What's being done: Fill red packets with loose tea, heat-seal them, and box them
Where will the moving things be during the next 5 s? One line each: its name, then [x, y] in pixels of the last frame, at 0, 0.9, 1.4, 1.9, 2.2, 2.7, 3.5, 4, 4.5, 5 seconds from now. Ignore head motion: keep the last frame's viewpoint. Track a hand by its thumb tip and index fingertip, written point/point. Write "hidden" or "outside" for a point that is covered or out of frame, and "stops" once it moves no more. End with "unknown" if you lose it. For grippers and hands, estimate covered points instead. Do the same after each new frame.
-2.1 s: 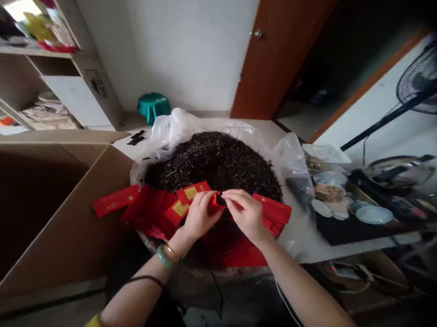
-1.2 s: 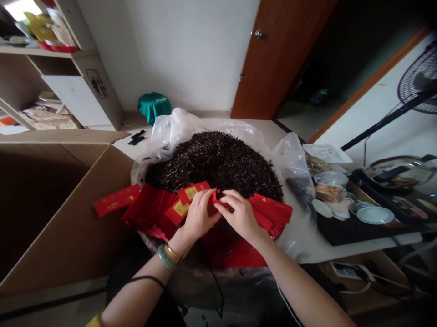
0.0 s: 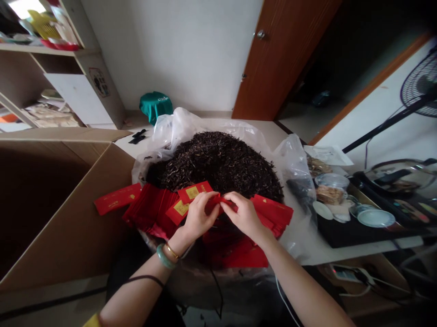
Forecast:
filled red tea packet with gold label: [216, 205] [215, 208] [215, 206] [215, 205] [215, 205] [216, 209] [215, 209] [216, 216] [197, 199] [196, 198]
left hand: [217, 204]/[219, 195] [218, 203]/[213, 190] [216, 201]/[213, 197] [214, 198]/[213, 199] [213, 199]/[214, 200] [217, 199]/[215, 191] [219, 202]/[215, 201] [226, 215]/[223, 204] [207, 195]/[206, 191] [206, 193]/[204, 191]
right hand: [222, 202]/[221, 203] [222, 203]/[219, 200] [225, 200]/[221, 198] [224, 201]/[224, 200] [223, 204]/[225, 203] [217, 217]/[213, 211] [222, 204]/[220, 207] [223, 202]/[223, 206] [217, 225]/[215, 209] [216, 226]/[212, 212]

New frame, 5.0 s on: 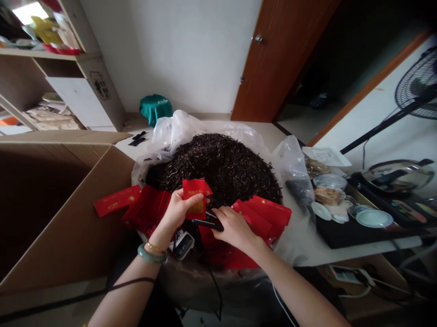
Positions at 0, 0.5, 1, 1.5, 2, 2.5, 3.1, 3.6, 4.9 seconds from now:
filled red tea packet with gold label: [195, 199] [203, 211] [212, 221] [212, 222] [211, 222] [210, 223] [211, 224] [209, 224] [211, 227]
black handheld heat sealer: [214, 223] [234, 203] [229, 207] [229, 206] [229, 208] [227, 207] [227, 208] [228, 205] hidden
left hand: [204, 194]/[203, 193] [215, 210]/[214, 207] [226, 222]/[224, 221] [226, 221]/[224, 220] [225, 221]/[224, 218] [226, 221]/[222, 219] [224, 221]/[224, 218] [223, 215]/[221, 213] [214, 197]/[213, 212]
right hand: [215, 227]/[211, 213] [234, 210]/[230, 196] [229, 214]/[224, 203] [229, 211]/[225, 201] [230, 216]/[225, 202] [228, 214]/[223, 203] [228, 214]/[223, 205] [225, 213]/[224, 197] [225, 206]/[222, 202]

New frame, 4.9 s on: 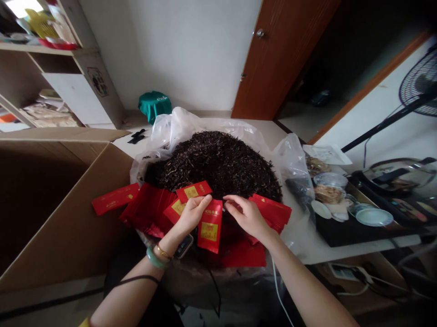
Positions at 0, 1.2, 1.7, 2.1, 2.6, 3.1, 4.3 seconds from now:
filled red tea packet with gold label: [210, 226] [135, 195] [94, 196] [17, 198] hidden hidden hidden
red packet with gold label: [193, 191] [193, 191] [193, 191] [193, 191] [193, 191] [197, 196] [207, 199]
left hand: [213, 196]/[212, 211] [120, 172]/[123, 188] [66, 190]/[77, 201] outside/[0, 209] [31, 221]/[27, 209] [207, 214]/[200, 202] [205, 200]/[207, 201]
right hand: [225, 205]/[222, 200] [236, 199]/[235, 201] [233, 202]/[232, 203] [234, 203]/[233, 202] [223, 216]/[224, 212] [226, 232]/[227, 224] [188, 197]/[192, 181]

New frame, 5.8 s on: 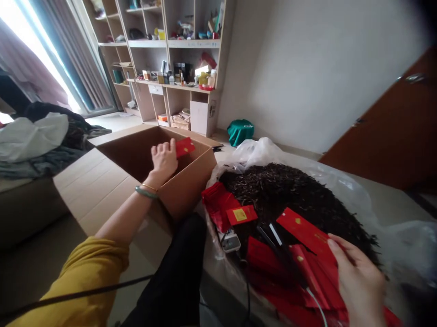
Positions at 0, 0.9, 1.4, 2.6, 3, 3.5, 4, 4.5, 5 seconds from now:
red packet with gold label: hidden [281, 257] [286, 228] [281, 241] [279, 241] [278, 240] [281, 237] [279, 238] [287, 239]
left hand: [179, 160]/[177, 141] [281, 239]/[281, 239] [283, 226]/[273, 220] [287, 234]/[280, 242] [283, 231]/[283, 239] [279, 228]/[283, 231] [280, 228]/[281, 233] [280, 228]/[282, 233] [282, 233]/[284, 238]

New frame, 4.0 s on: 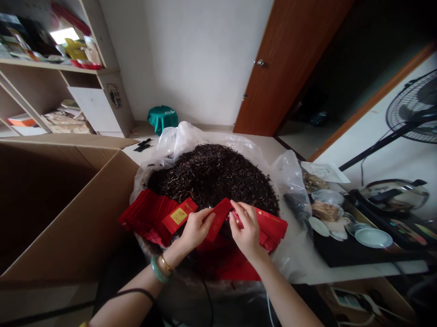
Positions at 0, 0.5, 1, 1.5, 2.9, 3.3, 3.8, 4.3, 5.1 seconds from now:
left hand: [214, 213]/[218, 215] [214, 213]/[218, 214] [216, 217]/[220, 218] [219, 224]/[220, 212] [219, 242]/[220, 211] [217, 237]/[219, 214] [215, 234]/[219, 213] [221, 237]/[223, 213] [220, 232]/[219, 210]
right hand: [233, 214]/[230, 200] [233, 213]/[227, 208] [230, 215]/[233, 225] [224, 220]/[219, 219] [220, 229]/[214, 236] [219, 232]/[213, 235] [217, 235]/[213, 230] [220, 228]/[217, 226] [222, 226]/[219, 228]

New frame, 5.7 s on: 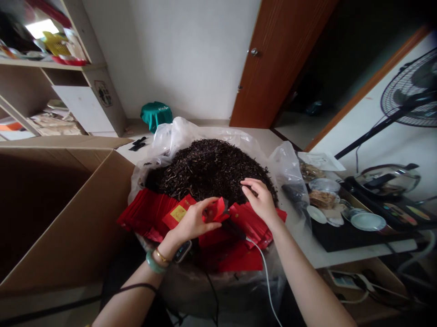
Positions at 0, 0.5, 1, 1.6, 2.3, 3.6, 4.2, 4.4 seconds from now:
pinch of dark loose tea leaves: hidden hidden hidden [233, 193] [238, 188] [214, 200] [212, 200] hidden
left hand: [221, 225]/[219, 199] [218, 221]/[219, 201] [217, 222]/[212, 210] [217, 222]/[212, 211] [217, 220]/[210, 209] [214, 216]/[209, 201] [216, 219]/[206, 186] [216, 219]/[207, 186]
right hand: [244, 188]/[240, 185] [233, 193]/[234, 183] [230, 192]/[231, 183] [236, 200]/[231, 190] [237, 193]/[234, 188] [215, 202]/[208, 205] [216, 204]/[209, 206] [215, 202]/[208, 202]

